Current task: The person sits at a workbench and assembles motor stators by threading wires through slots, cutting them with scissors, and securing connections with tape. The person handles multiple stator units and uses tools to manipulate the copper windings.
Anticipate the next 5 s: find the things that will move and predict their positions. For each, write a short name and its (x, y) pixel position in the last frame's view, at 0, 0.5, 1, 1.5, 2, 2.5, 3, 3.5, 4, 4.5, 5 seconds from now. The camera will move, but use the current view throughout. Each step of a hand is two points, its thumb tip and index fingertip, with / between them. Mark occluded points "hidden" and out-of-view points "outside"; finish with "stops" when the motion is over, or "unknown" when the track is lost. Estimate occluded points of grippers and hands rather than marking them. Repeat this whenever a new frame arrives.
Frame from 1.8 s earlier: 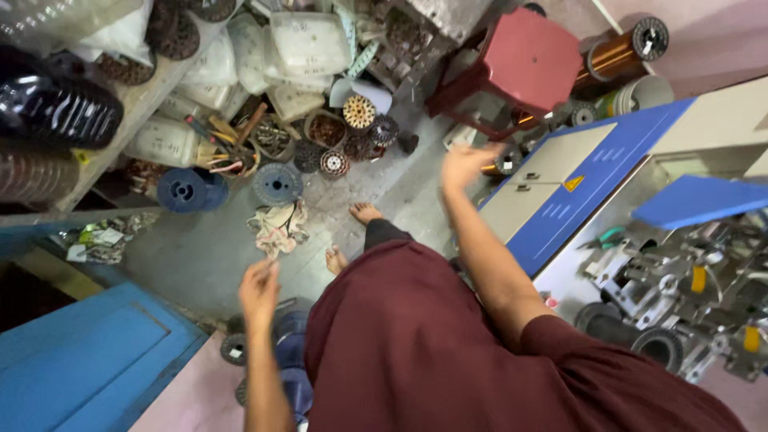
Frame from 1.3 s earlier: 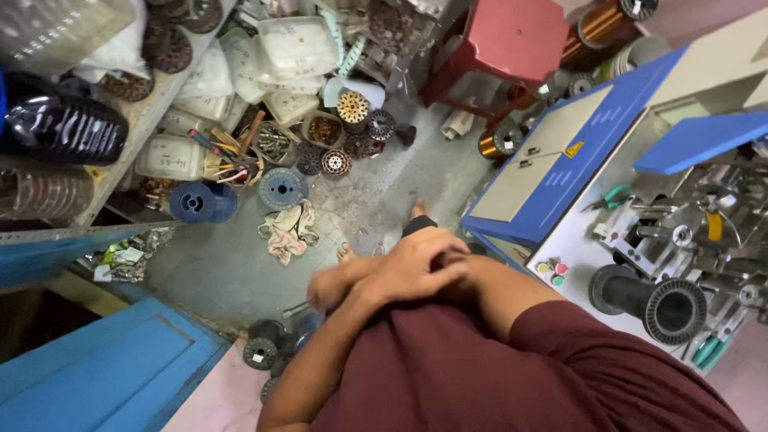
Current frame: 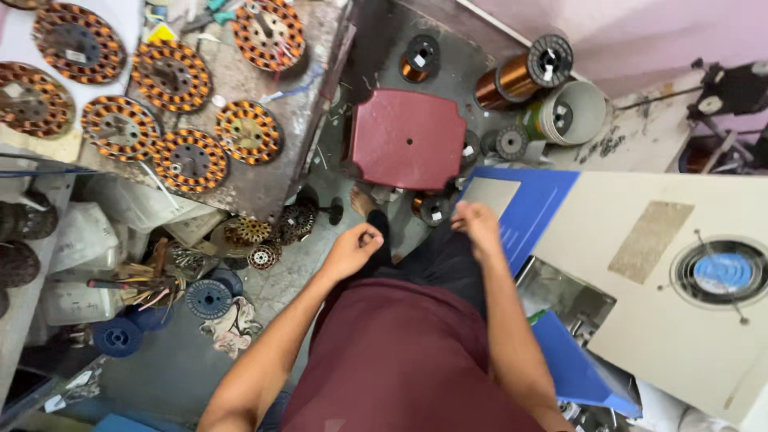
red plastic stool: (408, 142) (408, 142) (387, 134) (374, 165) (378, 133) (389, 134) (398, 134) (399, 133) (400, 134) (400, 137) (402, 143)
small black spool of copper wire: (420, 59) (420, 59) (420, 59) (420, 59) (428, 41) (411, 18) stops
small grey spool of copper wire: (467, 149) (467, 149) (467, 149) (467, 149) (467, 149) (462, 146) (458, 143) (461, 139) (463, 98) (458, 75) (454, 50)
small grey spool of copper wire: (431, 208) hidden hidden hidden hidden hidden hidden hidden hidden hidden (444, 181)
left hand: (379, 240)/(377, 239) (366, 184)/(363, 180) (364, 138)/(350, 135) (366, 138)/(354, 146) (360, 111)/(352, 119) (355, 115)/(346, 124) (357, 111)/(353, 125) (357, 113)/(353, 125) (355, 115)/(352, 128) (351, 114)/(343, 120) (340, 117)/(337, 125)
right hand: (461, 201)/(459, 213) (412, 119)/(422, 127) (415, 24)/(430, 27) (420, 49)/(432, 55) (429, 40)/(421, 44) (410, 37)/(407, 41) (467, 129)/(475, 131) (465, 134)/(467, 143) (464, 102)/(461, 107) (445, 57)/(438, 60) (456, 135)/(457, 134)

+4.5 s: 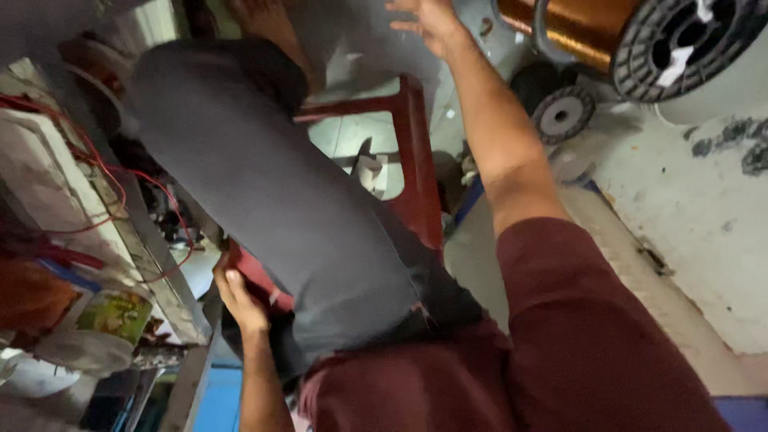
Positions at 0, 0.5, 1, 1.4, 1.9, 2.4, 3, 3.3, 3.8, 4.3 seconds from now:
red plastic stool: (342, 210) (356, 199) (342, 206) (320, 223) (317, 219) (321, 215) (321, 212) (316, 217) (305, 224) (248, 284)
small grey spool of copper wire: (441, 32) outside outside stops
small grey spool of copper wire: hidden (438, 206) (436, 218) (433, 230) (429, 212) (422, 205) (423, 184) (425, 138) outside (378, 80)
left hand: (230, 273)/(228, 255) (217, 267)/(228, 246) (232, 262)/(232, 249) (192, 268)/(206, 263) (183, 266)/(194, 247) (182, 268)/(202, 278) (199, 269)/(212, 274) (193, 267)/(203, 248) (198, 267)/(204, 255) (199, 260)/(191, 246)
right hand: outside (445, 142)/(451, 129) (408, 238)/(399, 212) (405, 213)/(414, 201) (446, 195)/(438, 197) (432, 183)/(425, 186) (425, 167)/(420, 167) (432, 113)/(429, 111) outside (255, 74)/(265, 66)

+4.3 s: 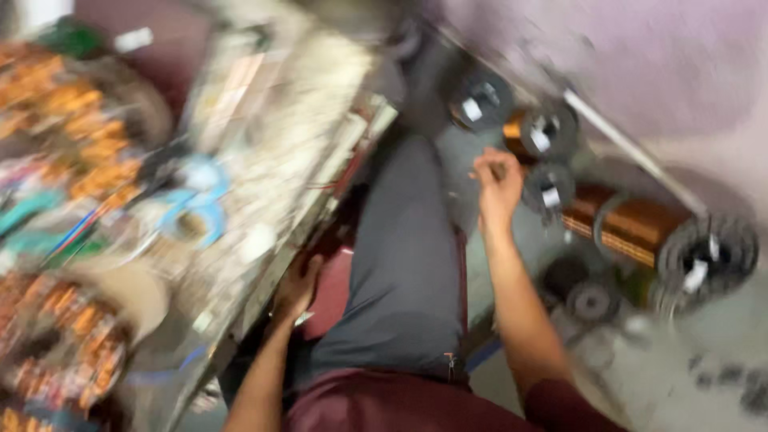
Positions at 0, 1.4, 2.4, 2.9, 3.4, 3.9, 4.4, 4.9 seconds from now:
red plastic stool: (342, 294) (357, 288) (350, 278) (346, 274) (338, 280) stops
red and blue lead wires with white sleeves: (168, 370) (168, 370) (168, 370) (168, 370) (168, 370) (116, 293) (127, 299) (133, 295)
left hand: (318, 257)/(305, 248) (326, 277)/(325, 262) (300, 282)/(301, 277) (313, 271)/(305, 264) outside (35, 422)/(21, 411) (50, 412)/(24, 418) (57, 400)/(37, 398)
right hand: (475, 158)/(483, 157) (319, 260)/(341, 245) (312, 250)/(314, 235) (311, 253)/(312, 239) outside (30, 391)/outside (46, 374)/(3, 399) (77, 364)/(59, 379)

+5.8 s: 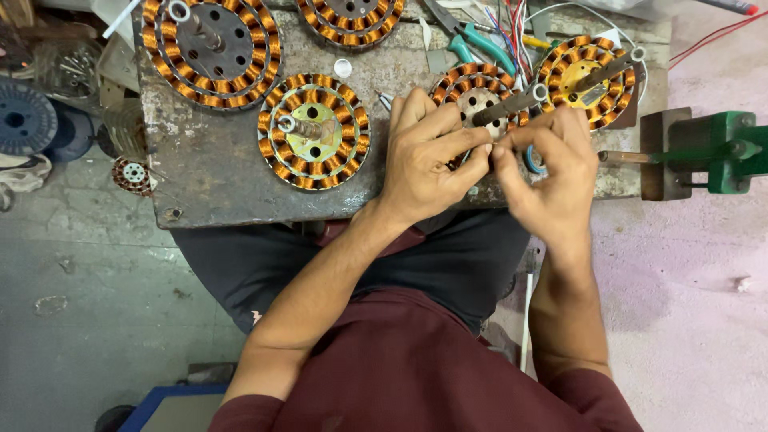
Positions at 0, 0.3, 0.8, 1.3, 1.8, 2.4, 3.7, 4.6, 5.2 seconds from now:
blue-handled scissors: (534, 156) (534, 156) (534, 156) (534, 156) (534, 156) (534, 156) (538, 138) (572, 180) (542, 240)
red and blue lead wires with white sleeves: (492, 145) (492, 137) (492, 140) (492, 143) (491, 150) (494, 138) (469, 142) (464, 142) (463, 138)
right hand: (499, 149)/(505, 152) (508, 132)/(519, 134) (503, 146)/(512, 141) (502, 151)/(508, 143) (500, 158)/(507, 147) (500, 131)/(510, 122) (542, 155)/(553, 141) (583, 218)/(601, 197) (528, 274)/(559, 255)

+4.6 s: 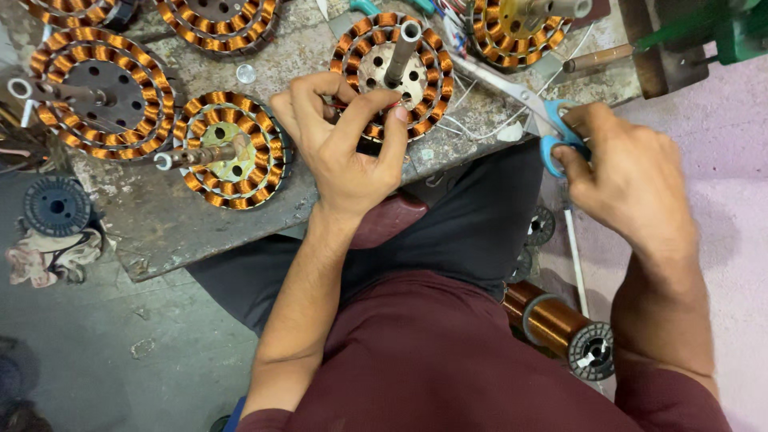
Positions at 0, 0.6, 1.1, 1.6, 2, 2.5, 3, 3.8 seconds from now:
blue-handled scissors: (536, 108) (514, 184) (495, 147) (497, 146) (495, 144) (494, 140) (546, 124) (548, 127)
red and blue lead wires with white sleeves: (386, 110) (378, 107) (376, 103) (372, 102) (371, 102) (370, 102) (372, 105) (363, 130)
left hand: (397, 109)/(393, 98) (393, 100)/(385, 94) (389, 101)/(384, 101) (386, 98)/(383, 102) (386, 98)/(383, 105) (387, 99)/(380, 107) (394, 110)/(374, 83) (388, 152)/(317, 74)
right hand: (556, 149)/(571, 118) (511, 228)/(541, 197) (518, 191)/(539, 163) (525, 187)/(542, 160) (520, 183)/(540, 157) (520, 180)/(537, 151) (574, 177)/(589, 151) (427, 126)/(448, 15)

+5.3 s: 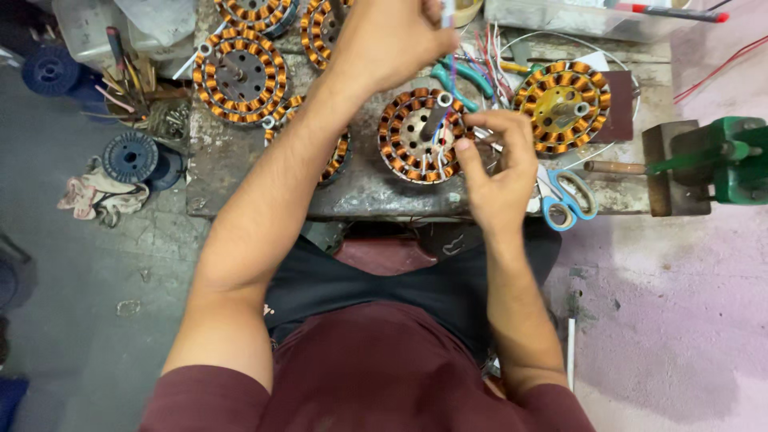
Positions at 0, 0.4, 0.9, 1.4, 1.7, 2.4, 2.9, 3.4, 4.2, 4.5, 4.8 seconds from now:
red and blue lead wires with white sleeves: (448, 24) (416, 37) (432, 48) (452, 43) (435, 37) (422, 71) (360, 102) (351, 93) (355, 103) stops
left hand: (460, 39)/(440, 28) (424, 45)/(392, 12) (433, 29)/outside (448, 59)/(448, 3) (428, 41)/outside (399, 71)/(404, 58) (422, 140)/(436, 111) (403, 150)/(412, 128) (396, 152)/(394, 143) (396, 157)/(395, 148) (397, 149)/(394, 136)
right hand: (460, 140)/(473, 122) (428, 154)/(447, 147) (438, 140)/(451, 139) (452, 116)/(464, 102) (477, 81)/(480, 75) (463, 91)/(462, 79) (442, 130)/(444, 126) (468, 158)/(470, 167) (384, 311)/(397, 300) (380, 314)/(393, 308) (413, 266)/(416, 254)

